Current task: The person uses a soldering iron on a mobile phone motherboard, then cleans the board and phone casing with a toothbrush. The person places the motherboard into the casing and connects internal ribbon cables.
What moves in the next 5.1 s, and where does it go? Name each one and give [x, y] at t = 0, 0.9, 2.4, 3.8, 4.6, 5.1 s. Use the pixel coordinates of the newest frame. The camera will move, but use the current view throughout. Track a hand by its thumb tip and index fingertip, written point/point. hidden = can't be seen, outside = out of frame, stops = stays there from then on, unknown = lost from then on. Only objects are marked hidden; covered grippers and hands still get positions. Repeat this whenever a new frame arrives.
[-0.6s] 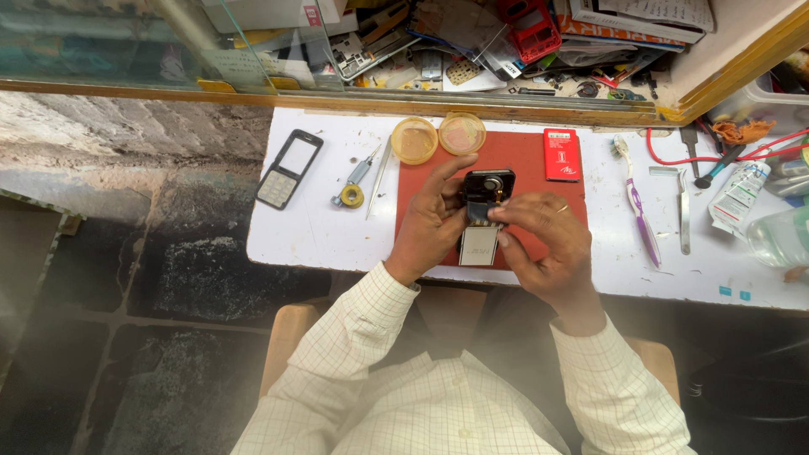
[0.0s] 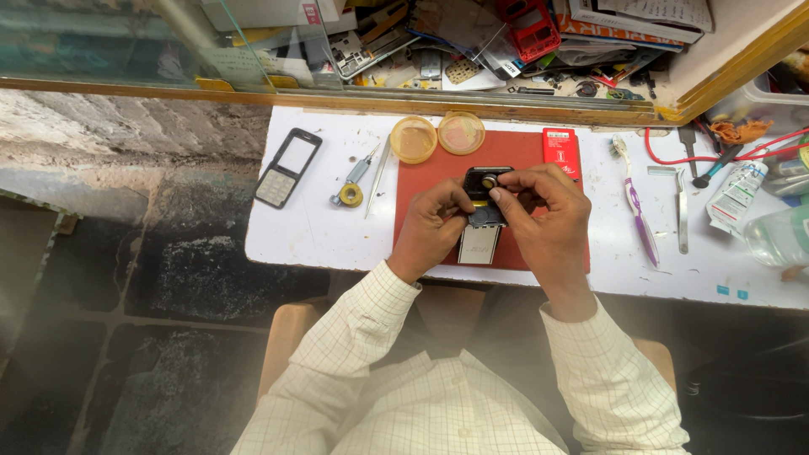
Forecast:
left hand: [463, 217]/[467, 208] [468, 215]/[469, 210] [478, 185]/[473, 166] [482, 196]/[484, 176] [478, 195]/[480, 173] [482, 200]/[489, 178]
right hand: [494, 193]/[502, 179] [488, 188]/[496, 179] [510, 191]/[513, 175] [504, 197]/[512, 178] [499, 201]/[504, 175] [506, 199]/[509, 186]

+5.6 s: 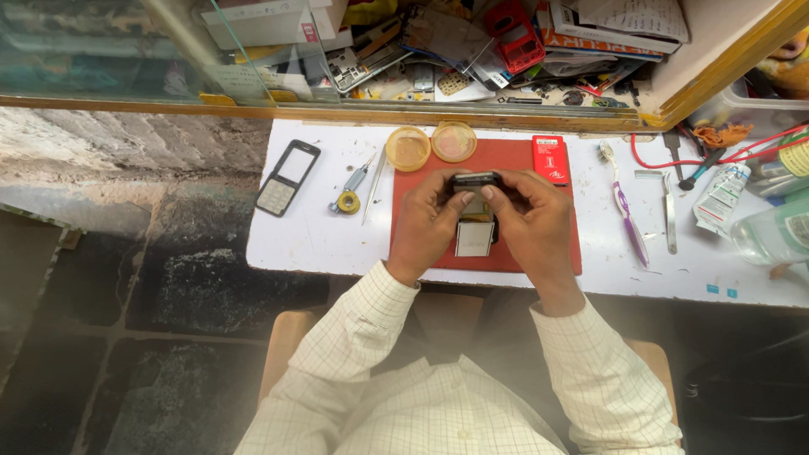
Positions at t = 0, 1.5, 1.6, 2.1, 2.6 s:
left hand: [468, 197]/[470, 178] [459, 211]/[466, 197] [457, 211]/[466, 199] stops
right hand: [488, 192]/[494, 176] [499, 221]/[502, 211] [504, 215]/[505, 207] [495, 224]/[493, 204] [501, 201]/[502, 189]

